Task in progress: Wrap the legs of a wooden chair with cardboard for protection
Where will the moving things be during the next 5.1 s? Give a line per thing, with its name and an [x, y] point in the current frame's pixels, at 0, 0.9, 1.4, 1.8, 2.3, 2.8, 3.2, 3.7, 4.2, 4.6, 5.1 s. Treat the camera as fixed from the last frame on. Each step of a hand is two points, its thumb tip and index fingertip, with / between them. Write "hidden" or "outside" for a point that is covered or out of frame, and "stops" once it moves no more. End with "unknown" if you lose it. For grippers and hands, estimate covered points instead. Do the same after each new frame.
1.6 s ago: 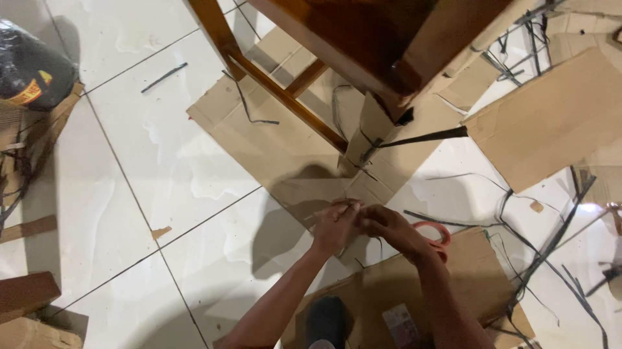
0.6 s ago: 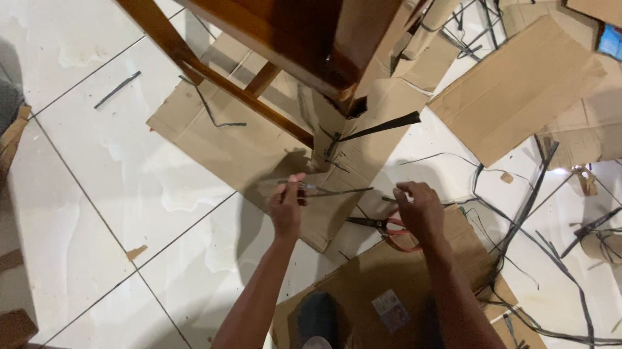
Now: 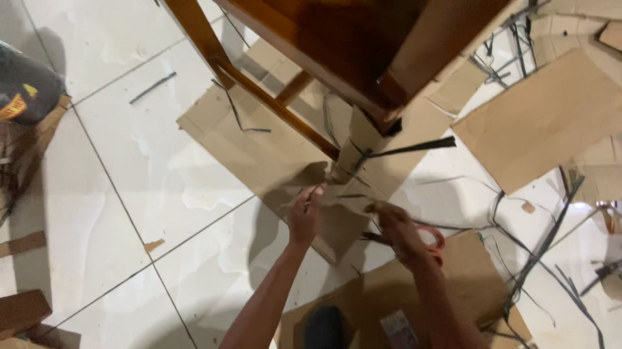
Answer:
short piece of raffia string: [338, 196] [347, 175] [342, 176] [347, 182] stops
left hand: [322, 189]/[324, 186] [330, 174]/[333, 158] [315, 178]/[309, 197] [339, 182]/[344, 186] [342, 179]/[344, 183] [346, 182]/[338, 185] [343, 193]/[340, 192] [321, 191]/[326, 184] [336, 181]/[341, 185] [341, 182]/[345, 171] [339, 181]/[347, 181]
right hand: [380, 207]/[373, 208] [367, 167]/[363, 172] [367, 181]/[364, 176] [359, 193]/[356, 189] [346, 206]/[345, 199] [345, 210]/[343, 197] [353, 192]/[354, 191] [340, 182]/[345, 182] [346, 182]/[350, 180] [351, 188]/[345, 181] [355, 194]/[349, 187]

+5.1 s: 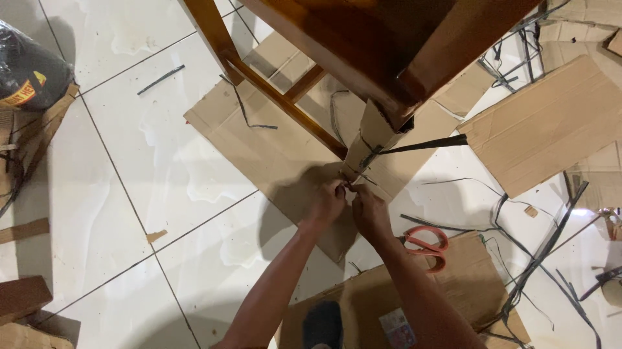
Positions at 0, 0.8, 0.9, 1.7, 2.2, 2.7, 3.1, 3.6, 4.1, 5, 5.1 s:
left hand: [343, 184]/[350, 184] [345, 186]/[345, 187] [345, 185]/[343, 188] [346, 179]/[338, 182] [343, 195]/[343, 185] [336, 188]/[338, 178] [347, 193]/[347, 198] [352, 190]/[356, 189] [335, 180]/[340, 184] [345, 198]/[346, 197] [344, 198]/[346, 197]
right hand: [359, 196]/[353, 190] [354, 189]/[352, 189] [355, 187]/[352, 189] [353, 186]/[354, 184] [354, 187]/[355, 187] [370, 183]/[371, 182] [363, 187]/[361, 178] [357, 175]/[356, 176] [366, 185]/[360, 187] [358, 197]/[357, 190] [358, 194]/[358, 189]

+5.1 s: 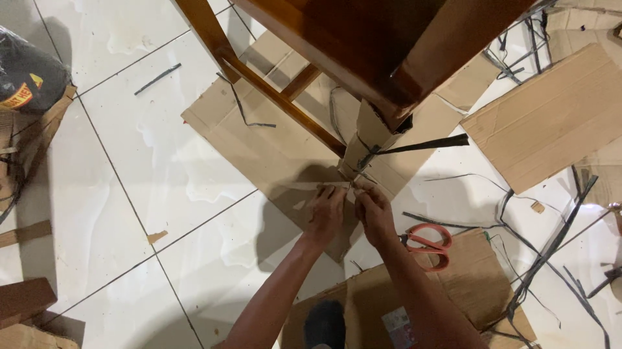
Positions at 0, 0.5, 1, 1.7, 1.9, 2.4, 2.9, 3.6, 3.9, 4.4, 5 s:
short piece of raffia string: [349, 185] [350, 181] [350, 179] [352, 175] [352, 175] [352, 175] [352, 173] [351, 175] [351, 175] [352, 177] [353, 180]
left hand: [343, 198]/[346, 197] [350, 187]/[350, 191] [346, 181]/[344, 183] [347, 179]/[341, 182] [348, 179]/[340, 182] [345, 177]/[343, 181] [347, 178]/[347, 184] [347, 175]/[342, 177] [350, 180]/[347, 179] [347, 181]/[345, 179] [346, 179]/[342, 179]
right hand: [358, 193]/[357, 188] [356, 186]/[353, 185] [358, 184]/[353, 183] [358, 183]/[356, 179] [357, 185]/[355, 181] [355, 180]/[357, 181] [356, 186]/[356, 180] [353, 182]/[354, 180] [354, 183]/[355, 179] [353, 186]/[355, 182] [359, 193]/[360, 194]

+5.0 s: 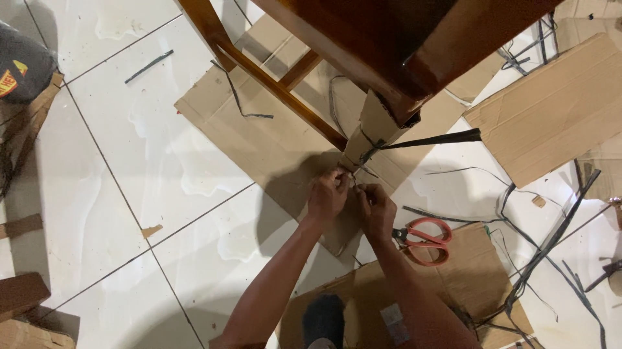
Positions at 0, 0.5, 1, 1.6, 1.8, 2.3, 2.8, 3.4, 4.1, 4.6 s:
wooden chair: [362, 48] [362, 48] [362, 48] [362, 48] [362, 48] [353, 9] [345, 10] [324, 4] [291, 24] [291, 24]
short piece of raffia string: [354, 177] [356, 180] [356, 184] [357, 177] [361, 177] hidden hidden [442, 131] [438, 147] [438, 147]
large creased cardboard sheet: [308, 136] [308, 136] [308, 136] [308, 136] [308, 136] [308, 136] [307, 137] [361, 127] [355, 156] [355, 156]
left hand: [347, 176]/[342, 176] [346, 177]/[343, 180] [356, 177]/[351, 181] [321, 163]/[317, 161] [313, 140]/[313, 123] [326, 137]/[311, 115] [331, 133]/[314, 111] [381, 123]/[371, 116] [391, 180]/[394, 161] [441, 201]/[436, 193]
right hand: [359, 190]/[361, 191] [358, 193]/[361, 198] [357, 196]/[360, 199] [387, 199]/[388, 199] [421, 172]/[419, 173] [374, 121]/[456, 65] [375, 105]/[448, 66] [535, 30]/outside [576, 169]/[582, 164] [541, 225]/[534, 217]

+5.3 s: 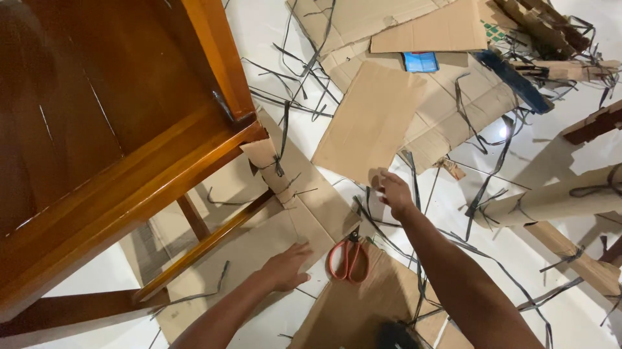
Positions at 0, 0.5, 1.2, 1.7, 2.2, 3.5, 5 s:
rectangular cardboard piece: [369, 123] [375, 120] [403, 140] [371, 163] [317, 251] [251, 263] [245, 259]
left hand: [306, 277]/[311, 252] [310, 304]/[325, 281] [316, 279]/[323, 268] [307, 236]/[299, 225] [260, 263]/[265, 253] [213, 246]/[214, 241] [236, 229]/[237, 221]
right hand: [382, 179]/[380, 172] [379, 165]/[379, 167] [411, 190]/[410, 194] [397, 238]/[399, 241] [374, 252]/[382, 253] [336, 262]/[332, 260] [282, 203]/[302, 195]

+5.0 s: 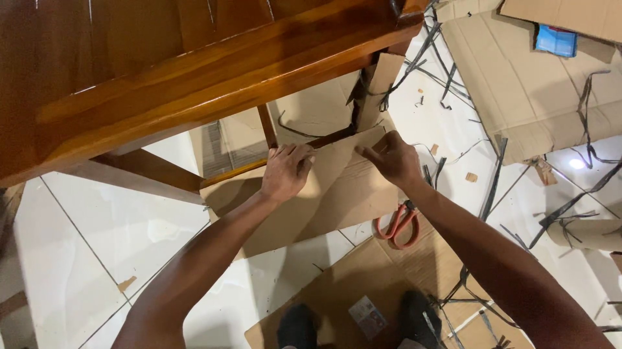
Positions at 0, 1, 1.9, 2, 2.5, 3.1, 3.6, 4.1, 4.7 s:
rectangular cardboard piece: [306, 192] [316, 208] [338, 201] [338, 201] [337, 196] [338, 199] [337, 200] [354, 212] [402, 220]
red-handled scissors: [400, 221] [400, 221] [400, 221] [400, 221] [400, 221] [419, 216] [433, 224] [465, 226] [495, 224]
left hand: [309, 160]/[313, 153] [333, 181]/[332, 177] [330, 164]/[322, 172] [329, 164]/[323, 172] [326, 155]/[318, 164] [328, 161]/[318, 164] [327, 163]/[320, 167] [346, 170]/[338, 175] [373, 169]/[370, 173]
right hand: [360, 151]/[379, 151] [409, 233]/[404, 224] [417, 230]/[427, 208] [422, 235]/[428, 216] [402, 231]/[421, 207] [419, 235]/[418, 218] [426, 235]/[433, 209] [442, 225]/[454, 209] [445, 214]/[439, 208]

